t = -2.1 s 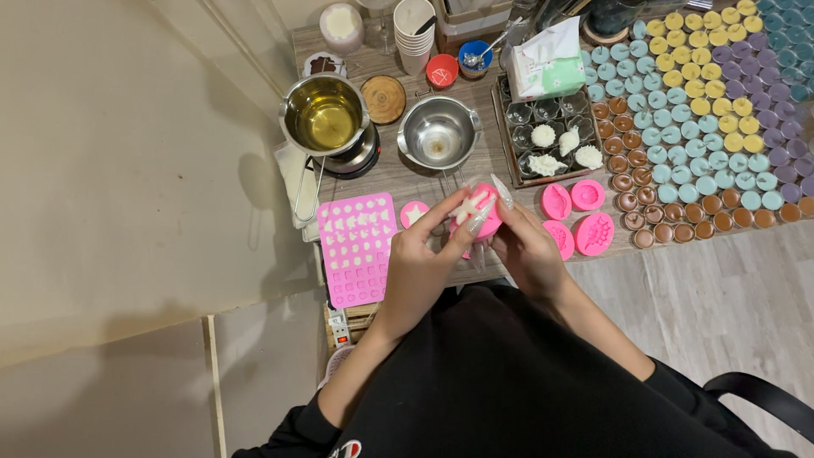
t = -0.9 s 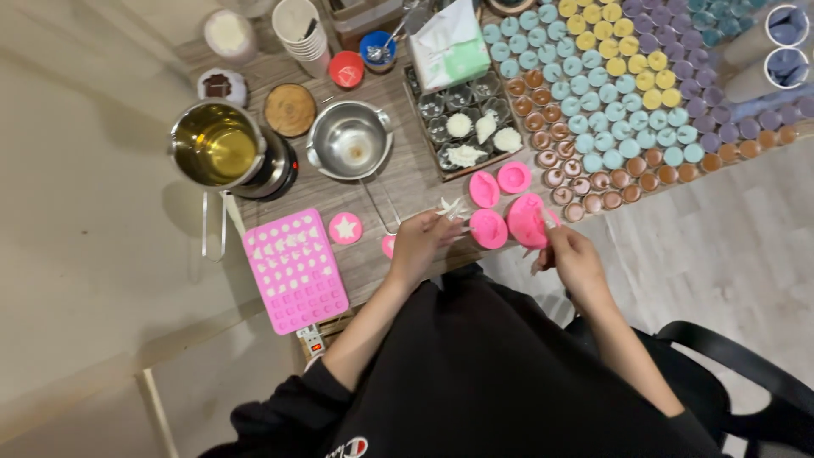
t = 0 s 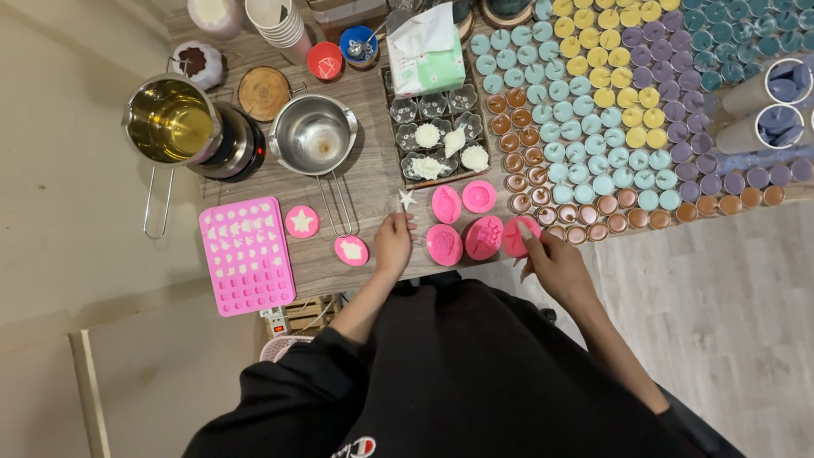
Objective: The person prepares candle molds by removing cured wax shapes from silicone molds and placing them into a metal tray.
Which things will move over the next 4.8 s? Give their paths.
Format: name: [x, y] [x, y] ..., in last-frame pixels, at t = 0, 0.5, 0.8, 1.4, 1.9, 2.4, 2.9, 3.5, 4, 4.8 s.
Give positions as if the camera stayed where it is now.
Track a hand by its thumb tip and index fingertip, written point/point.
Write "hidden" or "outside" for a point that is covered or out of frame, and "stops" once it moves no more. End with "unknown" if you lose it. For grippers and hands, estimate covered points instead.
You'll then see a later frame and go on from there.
small pink starfish mold: [521, 237] [518, 235] [515, 236] [504, 235] [503, 236] [500, 236] [501, 236] [497, 232] [420, 216] [412, 205]
small thin white wax starfish: [406, 200] [406, 200] [416, 201] [421, 200] [414, 203] [423, 211] [437, 140] [444, 141] stops
left hand: [400, 212]/[411, 217] [423, 217]/[394, 194] [418, 210]/[398, 198] [425, 211]/[405, 196] [418, 212]/[399, 205] [416, 220]/[421, 217] [436, 157]/[425, 124] [429, 161]/[421, 133] [325, 279]/[312, 262] [360, 276]/[323, 234]
right hand: [523, 232]/[526, 256] [523, 232]/[523, 251] [517, 233]/[522, 251] [506, 231]/[515, 253] [504, 234]/[514, 255] [502, 233]/[510, 254] [502, 235]/[511, 257] [501, 234]/[507, 254] [424, 227]/[415, 238] [406, 241]/[395, 241]

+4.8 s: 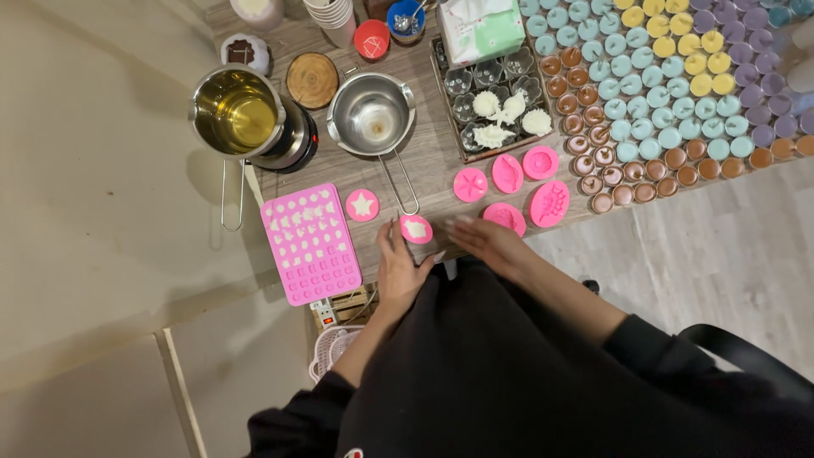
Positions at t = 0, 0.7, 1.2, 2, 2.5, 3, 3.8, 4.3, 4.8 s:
round pink star mold: [362, 205] [362, 205] [362, 205] [353, 235] [309, 257] [294, 257] [320, 243] [324, 242] [330, 230]
large white wax star: [362, 205] [362, 205] [362, 205] [353, 234] [307, 257] [295, 257] [319, 244] [323, 241] [328, 228]
left hand: [433, 257]/[395, 218] [429, 243]/[396, 205] [373, 239]/[337, 195] [370, 258]/[287, 238] [307, 282]/[209, 291] [291, 287]/[188, 294] [235, 285]/[253, 260] [233, 268]/[265, 259] [232, 274]/[253, 229]
right hand: [474, 220]/[459, 221] [490, 237]/[477, 240] [482, 239]/[481, 244] [393, 260]/[376, 207] [304, 277]/[280, 249] [285, 273]/[264, 252] [288, 262]/[279, 261] [301, 262]/[289, 264] [325, 241]/[300, 255]

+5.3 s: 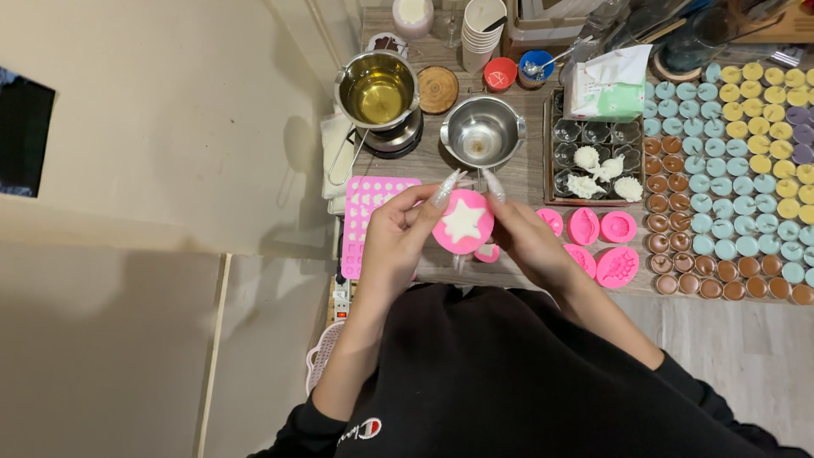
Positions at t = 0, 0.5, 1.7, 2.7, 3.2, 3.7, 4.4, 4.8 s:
round pink star mold: [463, 221] [456, 203] [463, 205] [480, 201] [476, 207] [459, 209] [473, 244] [495, 223]
large white wax star: [463, 221] [454, 203] [453, 195] [480, 201] [476, 204] [455, 205] [477, 229] [498, 194]
left hand: [441, 198]/[453, 185] [427, 203]/[454, 212] [434, 197]/[470, 181] [450, 201]/[462, 159] [443, 200]/[462, 168] [423, 195]/[442, 174] [446, 210]/[471, 215] [463, 245]/[490, 214]
right hand: [497, 196]/[466, 211] [480, 201]/[450, 197] [498, 197]/[463, 191] [506, 181]/[470, 180] [496, 196]/[468, 188] [479, 205]/[482, 186] [505, 244]/[476, 217] [527, 207]/[505, 182]

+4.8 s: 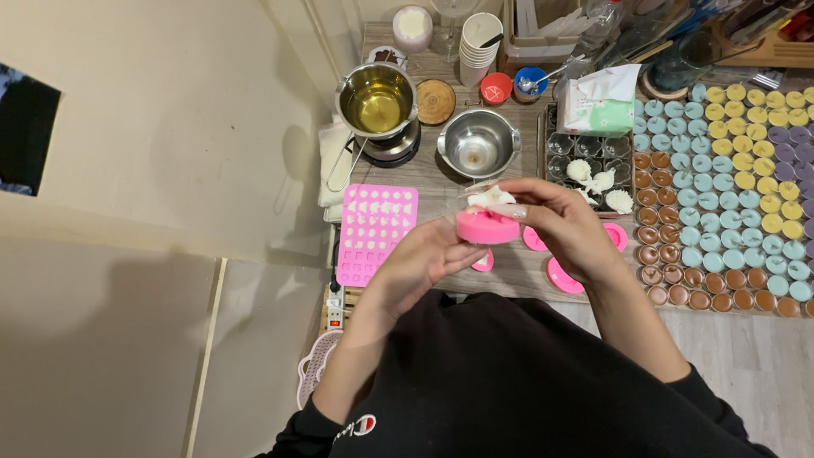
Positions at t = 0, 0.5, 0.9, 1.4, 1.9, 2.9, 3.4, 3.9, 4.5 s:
round pink star mold: [487, 226] [484, 236] [488, 237] [487, 243] [492, 241] [541, 248] [595, 234] [640, 220] [705, 230]
large white wax star: [491, 200] [492, 224] [487, 216] [488, 217] [488, 216] [604, 183] [657, 188] [661, 210] [656, 189]
left hand: [456, 247]/[483, 219] [484, 253]/[496, 225] [483, 255]/[495, 229] [484, 259]/[496, 240] [484, 268]/[495, 236] [524, 289]/[540, 215] [573, 277]/[585, 202] [612, 261]/[613, 192] [677, 271]/[662, 201]
right hand: [518, 212]/[498, 188] [509, 240]/[485, 206] [507, 221]/[493, 203] [504, 221]/[488, 204] [511, 212]/[499, 199] [633, 179]/[606, 162] [712, 188]/[650, 175] [676, 218]/[658, 204] [656, 183]/[652, 181]

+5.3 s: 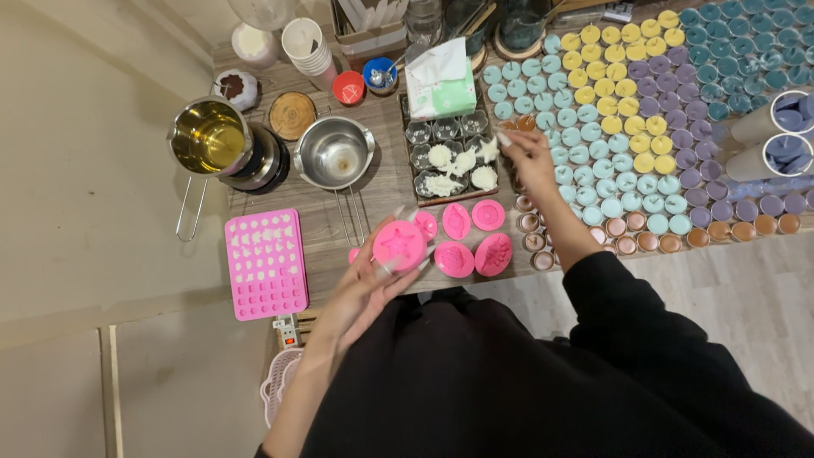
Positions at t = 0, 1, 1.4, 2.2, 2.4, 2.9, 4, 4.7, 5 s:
round pink star mold: [399, 246] [426, 264] [424, 260] [421, 272] stops
small oval pink conch mold: [355, 256] [355, 256] [355, 256] [366, 279] [366, 282] [391, 310] [440, 283] [444, 274] [445, 289]
white wax conch shell: hidden [370, 261] [370, 261] [376, 269] [374, 272] [407, 284] [450, 245] [455, 234] [454, 252]
left hand: [394, 263]/[395, 217] [421, 264]/[415, 259] [413, 261]/[409, 249] [395, 275]/[358, 260] [391, 278]/[358, 262] [424, 300]/[393, 259] [429, 235]/[438, 238] [439, 236]/[450, 218] [438, 240]/[453, 246]
right hand: [507, 146]/[505, 133] [488, 211]/[493, 201] [468, 271]/[473, 260] [460, 274]/[465, 263] [459, 272]/[462, 261] [435, 264]/[429, 279] [469, 247]/[447, 239] [471, 241]/[450, 229] [464, 253]/[449, 253]

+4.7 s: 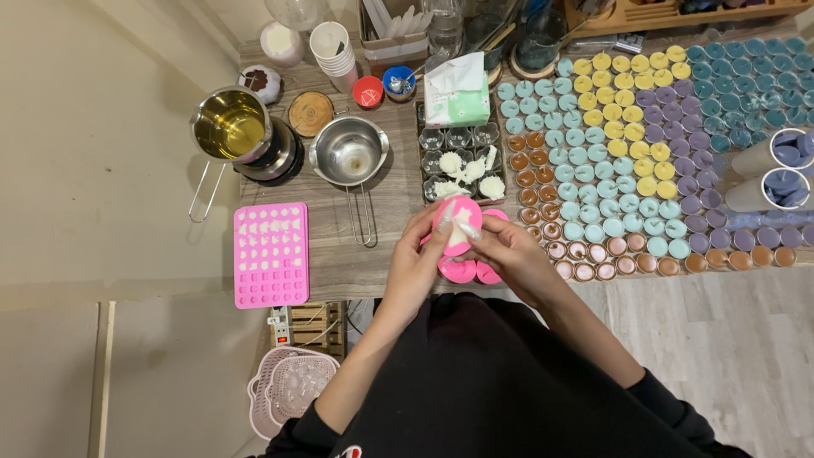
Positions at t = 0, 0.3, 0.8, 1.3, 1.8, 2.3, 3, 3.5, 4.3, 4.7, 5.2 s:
small oval pink conch mold: [458, 225] [456, 244] [453, 249] [445, 249] [449, 246] [450, 237] [467, 247] [460, 242] [457, 245] [462, 243] [467, 236]
white wax conch shell: [459, 226] [456, 246] [452, 250] [442, 248] [445, 245] [450, 237] [468, 249] [458, 242] [455, 244] [456, 237] [460, 224]
left hand: [445, 225]/[454, 211] [442, 231]/[456, 240] [436, 223]/[452, 247] [432, 217]/[452, 234] [438, 223]/[452, 235] [432, 210]/[455, 206] [455, 230]/[464, 220] [441, 213]/[458, 225] [429, 212]/[460, 196] [436, 210]/[483, 208] [437, 216]/[463, 208]
right hand: [474, 233]/[453, 224] [466, 247]/[451, 249] [466, 266]/[449, 258] [459, 271]/[440, 259] [465, 266]/[449, 261] [463, 249]/[445, 244] [477, 218]/[449, 233] [478, 220]/[467, 242] [479, 247]/[459, 275] [488, 239]/[460, 239] [492, 219]/[472, 227]

